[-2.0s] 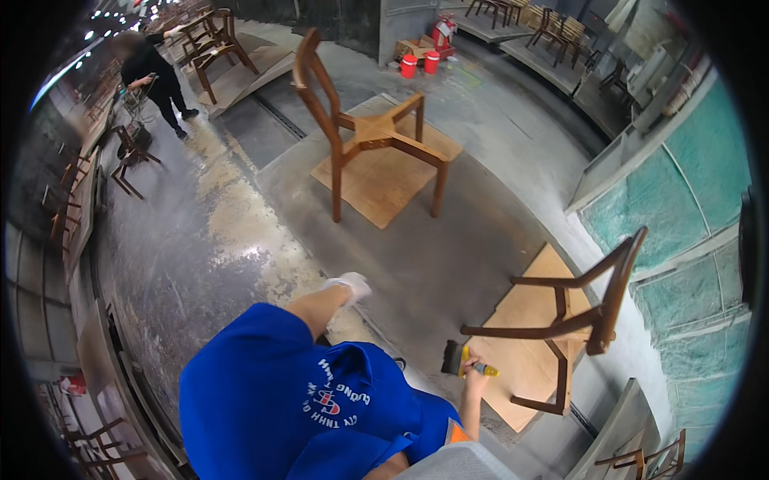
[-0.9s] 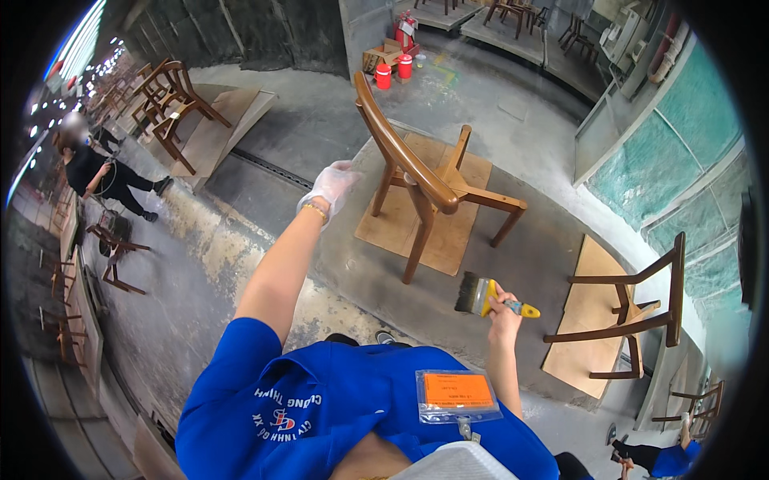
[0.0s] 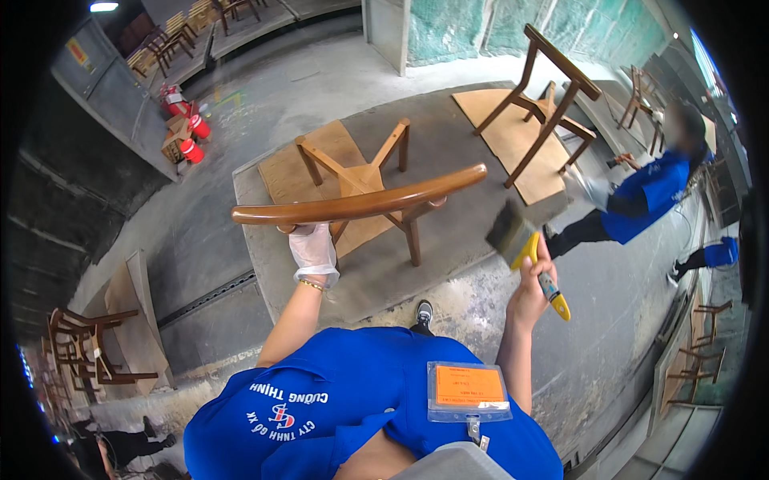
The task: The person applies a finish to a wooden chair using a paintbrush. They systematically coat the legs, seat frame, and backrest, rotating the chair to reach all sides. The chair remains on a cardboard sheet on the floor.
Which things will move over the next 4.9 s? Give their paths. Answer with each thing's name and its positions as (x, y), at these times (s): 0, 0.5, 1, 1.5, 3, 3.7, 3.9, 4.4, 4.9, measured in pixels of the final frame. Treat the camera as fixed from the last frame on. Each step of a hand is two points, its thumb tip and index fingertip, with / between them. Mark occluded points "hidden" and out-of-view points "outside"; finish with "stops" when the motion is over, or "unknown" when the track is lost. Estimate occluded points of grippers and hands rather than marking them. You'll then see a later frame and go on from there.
yellow-handled paintbrush: (530, 254) (442, 237) (390, 240) (358, 238) (261, 199) (457, 229) (461, 218) (478, 281) (510, 265)
brown wooden chair frame: (361, 192) (368, 181) (368, 181) (368, 181) (368, 181) (368, 181) (368, 181) (391, 173) (410, 167)
left hand: (324, 208)/(317, 206) (317, 264)/(298, 253) (306, 368)/(302, 366) (310, 363)/(300, 363) (299, 326)/(295, 322) (287, 334)/(281, 330) (290, 310)/(283, 305) (352, 220)/(344, 217) (367, 209)/(358, 212)
right hand: (527, 262)/(532, 274) (431, 244)/(436, 260) (388, 258)/(393, 270) (369, 264)/(369, 269) (269, 211)/(264, 214) (458, 226)/(469, 230) (468, 223)/(475, 229) (476, 277)/(484, 275) (511, 263)/(521, 266)

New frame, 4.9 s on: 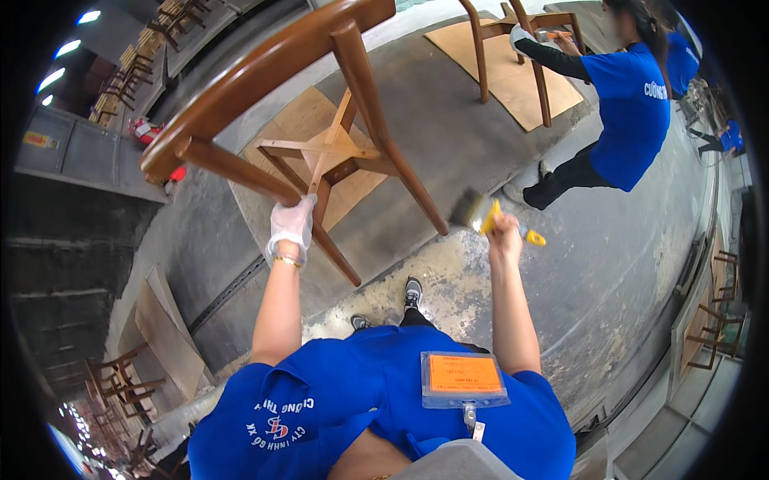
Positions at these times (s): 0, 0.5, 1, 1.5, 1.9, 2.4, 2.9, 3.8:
yellow-handled paintbrush: (493, 220) (457, 231) (466, 211) (454, 161) (347, 11) (374, 58) (389, 65) (415, 96)
brown wooden chair frame: (330, 146) (317, 136) (318, 112) (314, 92) (308, 90) (309, 84) (316, 84) (332, 79)
left hand: (313, 196)/(308, 200) (306, 169)/(300, 186) (300, 121)/(294, 130) (280, 108)/(270, 122) (282, 100)/(274, 118) (289, 94)/(278, 106) (298, 96)/(284, 109) (309, 91)/(290, 107)
right hand: (493, 218)/(506, 220) (456, 201)/(463, 202) (473, 200)/(473, 200) (454, 152)/(459, 148) (357, 23)/(356, 22) (382, 61)/(380, 60) (399, 59)/(395, 68) (421, 104)/(420, 104)

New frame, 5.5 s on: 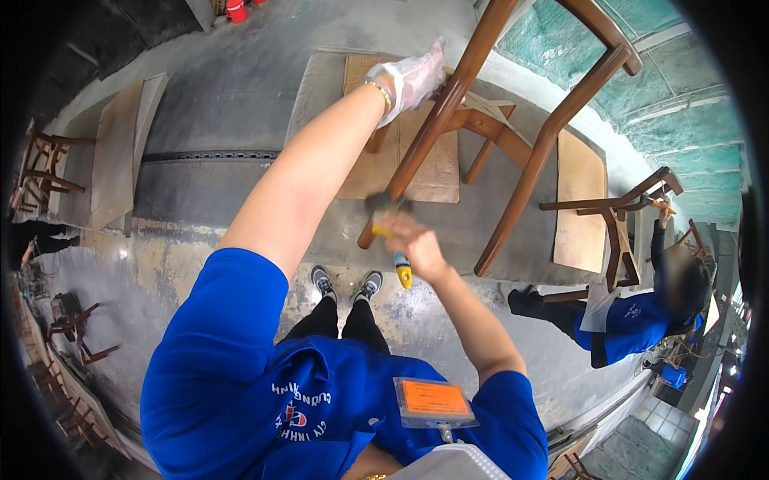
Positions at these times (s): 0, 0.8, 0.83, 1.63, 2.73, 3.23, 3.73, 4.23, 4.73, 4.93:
yellow-handled paintbrush: (390, 234) (393, 235) (404, 214) (503, 178) (511, 170) (485, 176) (495, 195) (485, 366) stops
brown wooden chair frame: (483, 112) (490, 128) (492, 129) (501, 128) (497, 127) (499, 130) (507, 138) (516, 167) (476, 148) (456, 164)
left hand: (439, 50)/(442, 84) (483, 110)/(477, 117) (486, 108)/(481, 116) (497, 97)/(481, 115) (486, 91)/(473, 103) (485, 105)/(478, 103) (498, 124)/(487, 121) (519, 148)/(504, 149) (512, 168)/(506, 169) (516, 195)/(504, 197)
right hand: (394, 241)/(392, 239) (392, 251)/(392, 255) (406, 234)/(405, 238) (491, 169)/(494, 178) (501, 164)/(500, 169) (473, 173)/(478, 184) (486, 195)/(490, 207) (483, 365)/(488, 372) stops

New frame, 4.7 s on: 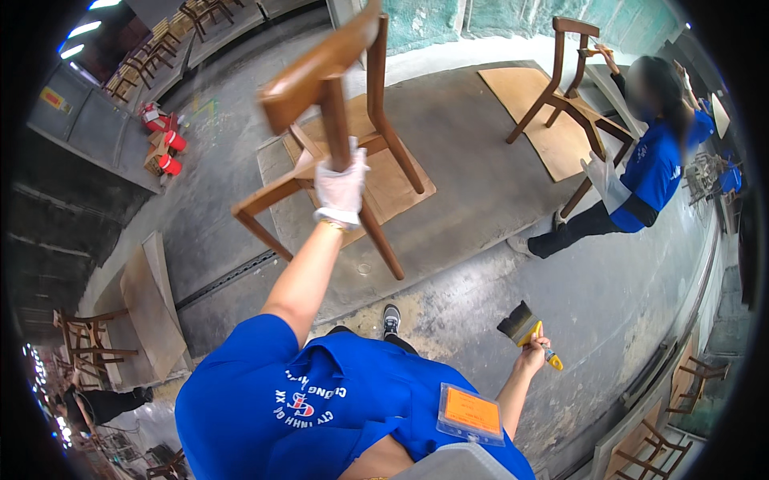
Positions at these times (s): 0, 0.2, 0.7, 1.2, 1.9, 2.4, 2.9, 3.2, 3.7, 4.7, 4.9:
yellow-handled paintbrush: (533, 336) (530, 338) (513, 312) (495, 311) (459, 246) (413, 137) (406, 119) (457, 262) (458, 254) (430, 75) (457, 243)
brown wooden chair frame: (330, 156) (334, 179) (350, 188) (358, 190) (348, 174) (348, 164) (350, 164) (350, 162) (355, 156) (365, 159) (368, 159)
left hand: (361, 146)/(360, 151) (401, 162)/(396, 171) (405, 217)/(397, 196) (322, 267)/(315, 254) (299, 224)/(290, 211) (281, 196)/(277, 192) (278, 195)/(278, 193) (279, 189)/(278, 189) (286, 181)/(286, 180) (298, 194)/(300, 192) (299, 194)/(299, 191)
right hand: (533, 336)/(539, 342) (528, 339)/(534, 343) (510, 313)/(518, 316) (493, 311)/(501, 312) (453, 246)/(455, 253) (420, 151)/(415, 150) (414, 143)/(414, 142) (458, 262)/(450, 265) (455, 253)/(447, 252) (431, 93)/(428, 93) (458, 252)/(458, 252)

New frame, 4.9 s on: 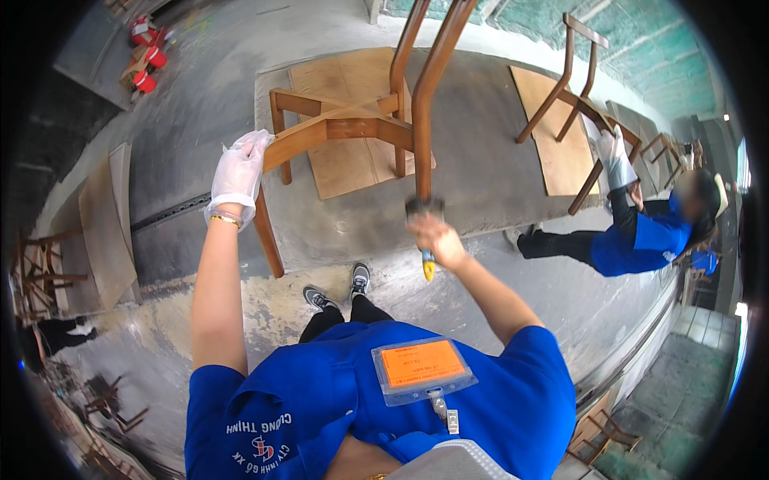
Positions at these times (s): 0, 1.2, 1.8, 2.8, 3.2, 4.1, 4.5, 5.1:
yellow-handled paintbrush: (425, 234) (452, 195) (401, 180) (325, 171) (302, 185) (293, 265) (289, 233) (295, 265)
left hand: (262, 142)/(264, 137) (269, 144)/(270, 137) (270, 143)/(273, 137) (263, 142)/(270, 138) (251, 134)/(271, 136) (252, 117)/(282, 129) (261, 119)/(285, 128) (275, 120)/(300, 126)
right hand: (423, 244)/(423, 245) (461, 190)/(467, 200) (396, 184)/(396, 188) (322, 177)/(332, 184) (303, 189)/(316, 193) (294, 272)/(296, 273) (289, 246)/(290, 244) (295, 273)/(285, 267)

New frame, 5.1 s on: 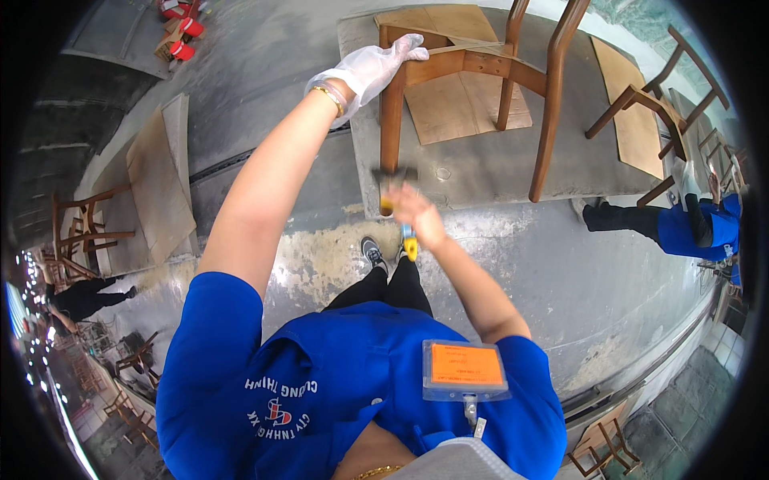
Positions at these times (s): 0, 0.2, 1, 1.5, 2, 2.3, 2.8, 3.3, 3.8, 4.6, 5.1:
yellow-handled paintbrush: (399, 206) (395, 178) (456, 122) (474, 148) (523, 272) (544, 288) (583, 238) (586, 252) (586, 245) (617, 196) (622, 161)
brown wooden chair frame: (483, 55) (485, 57) (497, 67) (513, 77) (519, 106) (520, 124) (505, 81) (512, 81) (535, 84) (543, 81) (547, 71)
left hand: (412, 42)/(423, 58) (416, 41)/(428, 55) (432, 48)/(443, 59) (434, 100)/(457, 91) (466, 152)/(461, 155) (486, 165)/(485, 165) (495, 132)/(494, 135) (540, 121)/(539, 123) (506, 128)/(494, 110) (482, 130)/(476, 115) (518, 81)/(499, 62)
right hand: (398, 216)/(388, 207) (401, 193)/(399, 192) (460, 126)/(467, 132) (475, 151)/(482, 152) (531, 271)/(535, 271) (552, 283)/(554, 285) (585, 235)/(590, 238) (589, 249)/(593, 253) (588, 243)/(593, 246) (615, 213)/(618, 221) (617, 173)/(619, 183)

